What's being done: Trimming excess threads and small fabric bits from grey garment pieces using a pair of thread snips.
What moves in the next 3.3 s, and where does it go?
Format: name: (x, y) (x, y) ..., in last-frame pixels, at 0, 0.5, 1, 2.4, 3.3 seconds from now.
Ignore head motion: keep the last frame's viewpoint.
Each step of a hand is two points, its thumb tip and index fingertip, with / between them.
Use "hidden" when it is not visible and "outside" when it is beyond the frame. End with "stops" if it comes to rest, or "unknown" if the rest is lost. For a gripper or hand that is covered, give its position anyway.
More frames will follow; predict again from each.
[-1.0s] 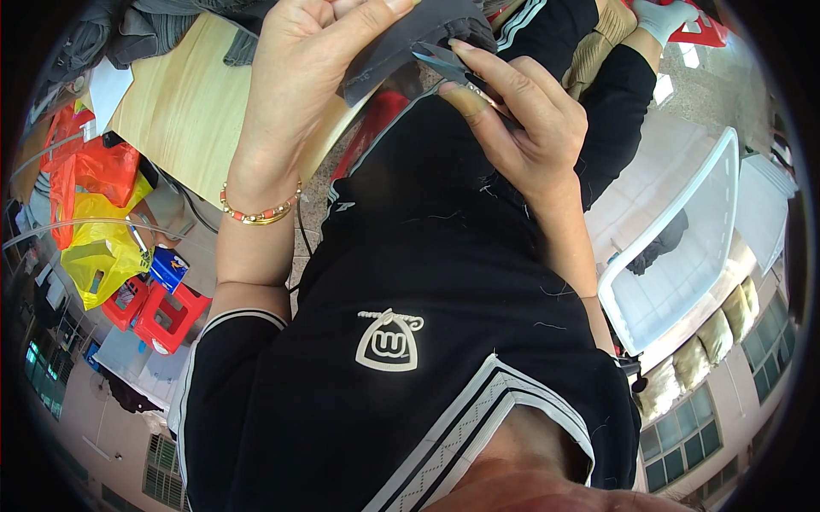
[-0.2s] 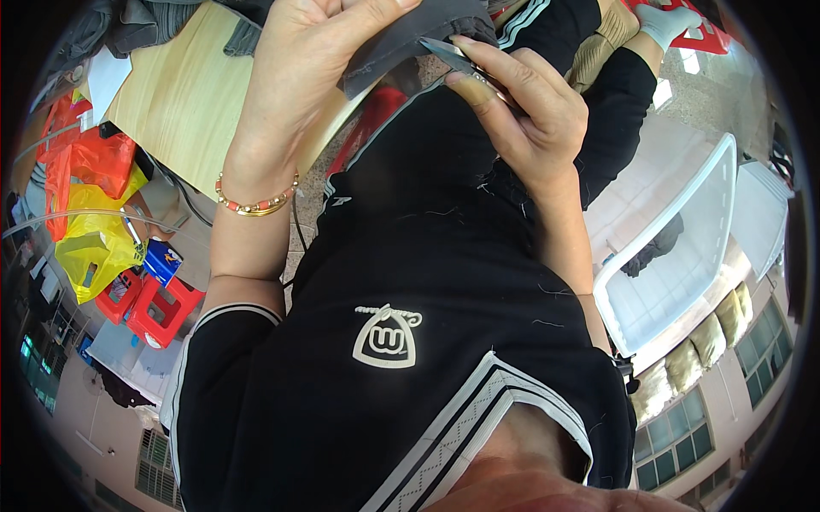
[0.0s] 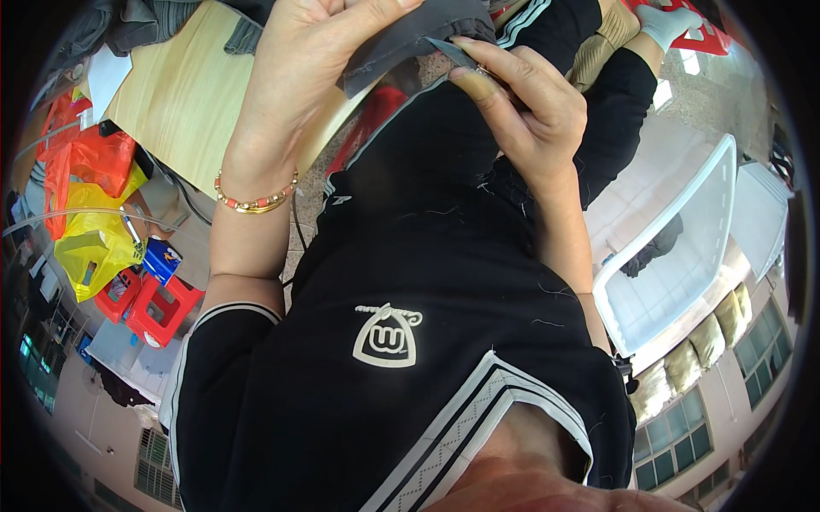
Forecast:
grey garment piece: (407, 36) (402, 40) (388, 35) (393, 38) outside
metal thread snips: (474, 68) (491, 25) (496, 28) (460, 71) (527, 68)
left hand: outside outside (333, 41)/(349, 9) (335, 36)/outside (436, 38)/(460, 8)
right hand: (450, 83)/(459, 42) (449, 41)/outside (443, 28)/(455, 21) (431, 85)/(449, 31) (469, 91)/(483, 22)

